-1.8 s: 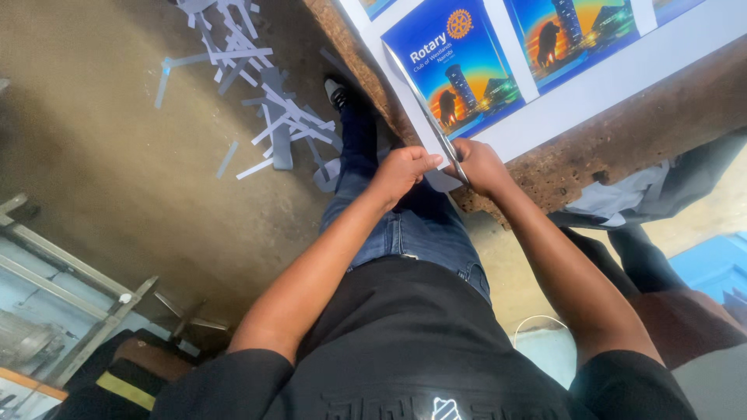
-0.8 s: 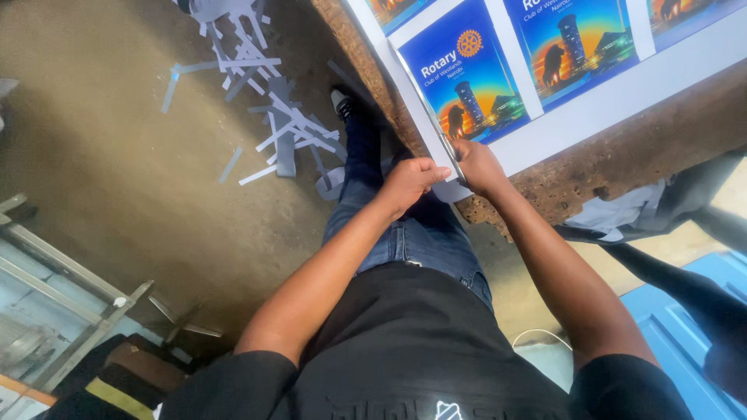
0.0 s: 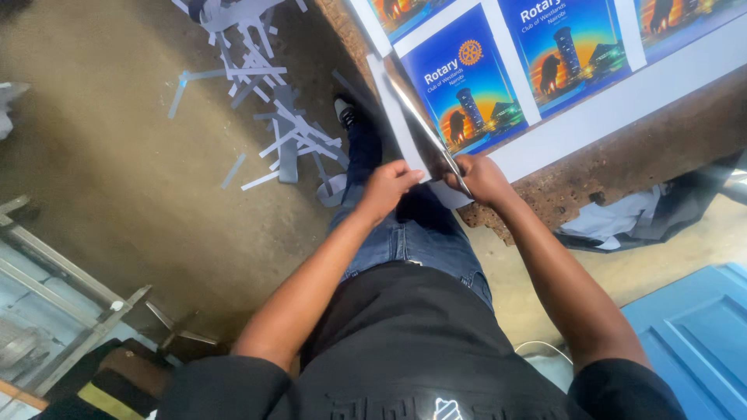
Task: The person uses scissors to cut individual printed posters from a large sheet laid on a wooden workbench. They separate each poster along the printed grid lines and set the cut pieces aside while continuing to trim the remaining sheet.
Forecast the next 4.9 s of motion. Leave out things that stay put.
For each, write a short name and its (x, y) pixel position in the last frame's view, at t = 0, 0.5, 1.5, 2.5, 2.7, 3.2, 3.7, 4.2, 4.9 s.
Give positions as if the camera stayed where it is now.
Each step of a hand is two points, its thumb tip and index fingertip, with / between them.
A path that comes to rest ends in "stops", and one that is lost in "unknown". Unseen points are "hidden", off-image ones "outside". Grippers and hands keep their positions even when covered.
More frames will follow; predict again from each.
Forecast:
long metal scissors: (438, 145) (465, 198) (450, 161) (426, 115) (424, 114) (425, 112) (423, 111) (423, 108) (416, 95)
large sheet of printed posters: (554, 70) (554, 70) outside outside outside outside outside outside outside
white paper strip: (396, 118) (280, 169) hidden hidden hidden hidden hidden hidden hidden
left hand: (422, 174)/(417, 177) (310, 189)/(307, 188) (394, 50)/(387, 56) (389, 61)/(387, 71) (388, 59)/(387, 70) (389, 59)/(388, 69) (390, 59)/(388, 70) (388, 53)/(388, 64) (387, 47)/(386, 60)
right hand: (443, 179)/(453, 178) (471, 235)/(478, 232) (448, 197)/(457, 201) (429, 152)/(434, 148) (428, 147)/(433, 147) (426, 149)/(432, 147) (423, 145)/(434, 147) (423, 142)/(435, 144) (415, 129)/(428, 131)

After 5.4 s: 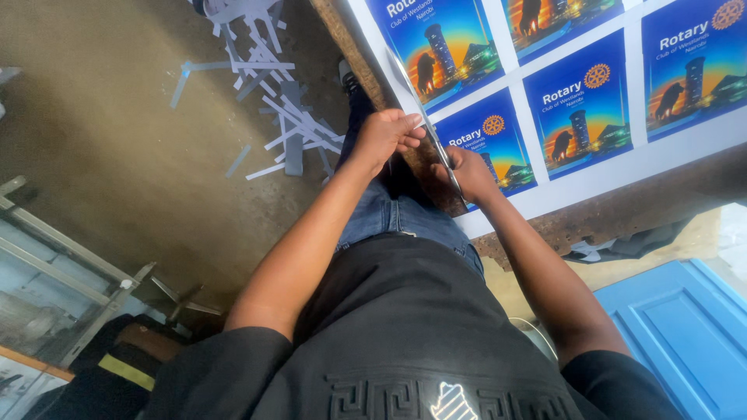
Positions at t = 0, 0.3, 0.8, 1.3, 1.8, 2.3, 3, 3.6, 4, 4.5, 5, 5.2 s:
long metal scissors: (433, 135) (433, 132) (430, 124) (420, 106) (415, 95) (412, 88) (409, 87) (392, 78) (400, 76) (408, 82) (407, 72) (400, 60)
large sheet of printed posters: (558, 97) (558, 95) (558, 91) (554, 82) (553, 78) (559, 64) (559, 64) (559, 64) (559, 64) (541, 4) outside outside
white paper strip: (389, 68) (388, 64) (388, 66) (385, 60) (384, 53) (381, 52) (386, 61) (229, 109) stops
left hand: (422, 117)/(417, 126) (423, 117)/(418, 127) (424, 117)/(417, 128) (422, 119)/(414, 132) (423, 120)/(415, 135) (422, 122)/(413, 136) (418, 134)/(409, 146) (271, 122)/(275, 121) (323, 11)/(320, 3) outside outside outside
right hand: (432, 169)/(444, 169) (432, 169)/(444, 168) (422, 151)/(437, 154) (411, 136)/(427, 137) (411, 123)/(419, 123) (413, 119)/(417, 115) (405, 111)/(413, 108) (400, 114)/(414, 111) (406, 118)/(422, 113) (409, 120)/(420, 114) (402, 111)/(409, 108) (393, 94)/(405, 97)

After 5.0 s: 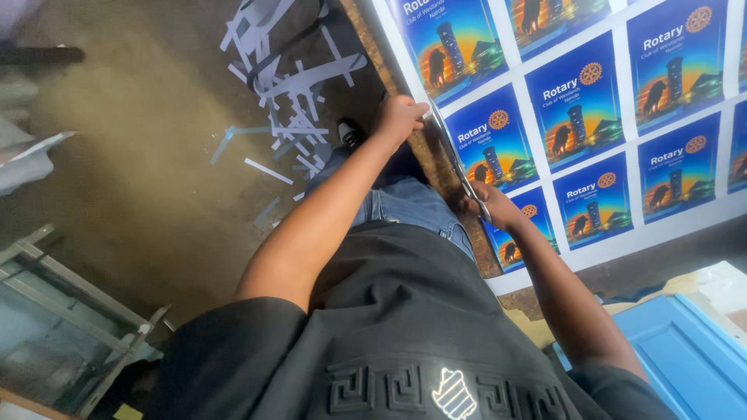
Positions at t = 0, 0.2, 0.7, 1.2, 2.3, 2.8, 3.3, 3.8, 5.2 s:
long metal scissors: (461, 173) (458, 166) (455, 163) (453, 164) (444, 148) (437, 131) (431, 118) (429, 108) (417, 77)
large sheet of printed posters: (578, 128) (572, 128) (568, 136) (568, 133) (565, 126) (565, 124) (566, 122) (566, 119) (569, 109)
right hand: (459, 203)/(461, 198) (454, 192)/(459, 192) (450, 191)/(459, 189) (449, 191)/(459, 190) (445, 179)/(452, 177) (437, 163)/(445, 161) (432, 150)/(439, 146) (427, 140)/(436, 139) (415, 103)/(418, 102)

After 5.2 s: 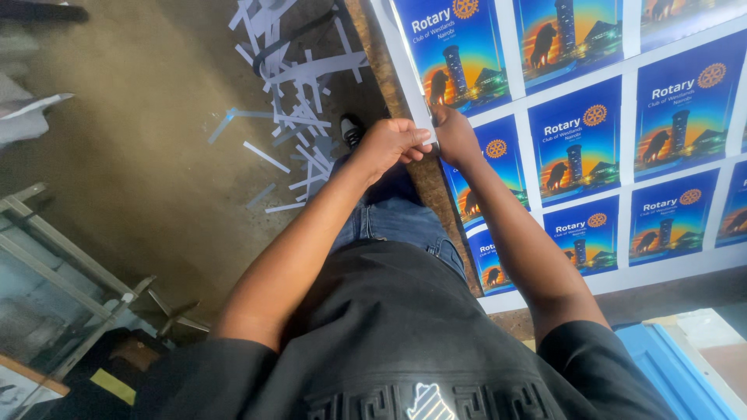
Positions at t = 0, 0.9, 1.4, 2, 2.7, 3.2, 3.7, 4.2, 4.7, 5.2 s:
long metal scissors: (425, 102) (422, 153) (421, 178) (417, 249) (468, 324) (530, 336) (514, 340) (508, 332) (504, 324) (503, 322)
large sheet of printed posters: (574, 146) (580, 152) (580, 152) (580, 152) (580, 152) (537, 189) (528, 199) (533, 227) (518, 233) (518, 236)
white paper strip: (404, 72) (410, 73) (274, 115) hidden hidden hidden hidden hidden hidden hidden
left hand: (431, 132)/(422, 142) (435, 146)/(425, 154) (303, 129)/(309, 136) (367, 174)/(369, 169) (470, 248)/(468, 239) (479, 243)/(472, 243) (435, 245)/(430, 247) (460, 290)/(455, 284) (460, 292)/(453, 288) (459, 292)/(453, 291)
right hand: (420, 128)/(423, 126) (420, 121)/(422, 119) (432, 209)/(442, 207) (407, 277)/(422, 281) (448, 344)/(452, 350) (517, 361)/(523, 363) (506, 365)/(509, 362) (502, 355)/(507, 351) (499, 348)/(502, 343) (496, 343)/(503, 343)

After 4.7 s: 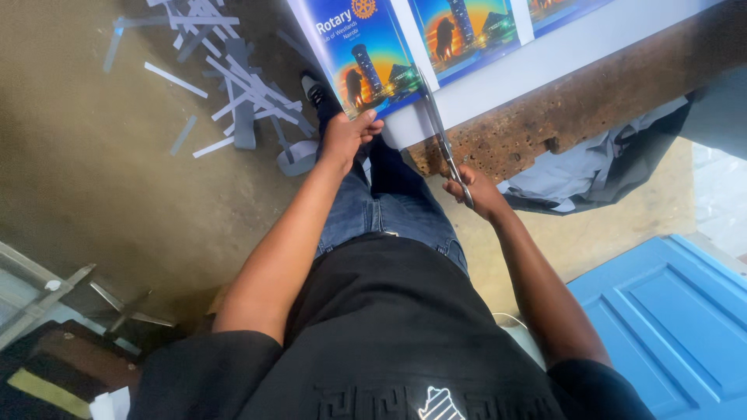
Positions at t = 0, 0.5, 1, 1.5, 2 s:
long metal scissors: (446, 149) (445, 150) (445, 149) (440, 135) (442, 138)
right hand: (443, 183)/(451, 184) (441, 181)/(452, 184) (439, 181)/(451, 187) (435, 165)/(445, 167) (433, 162)/(445, 164)

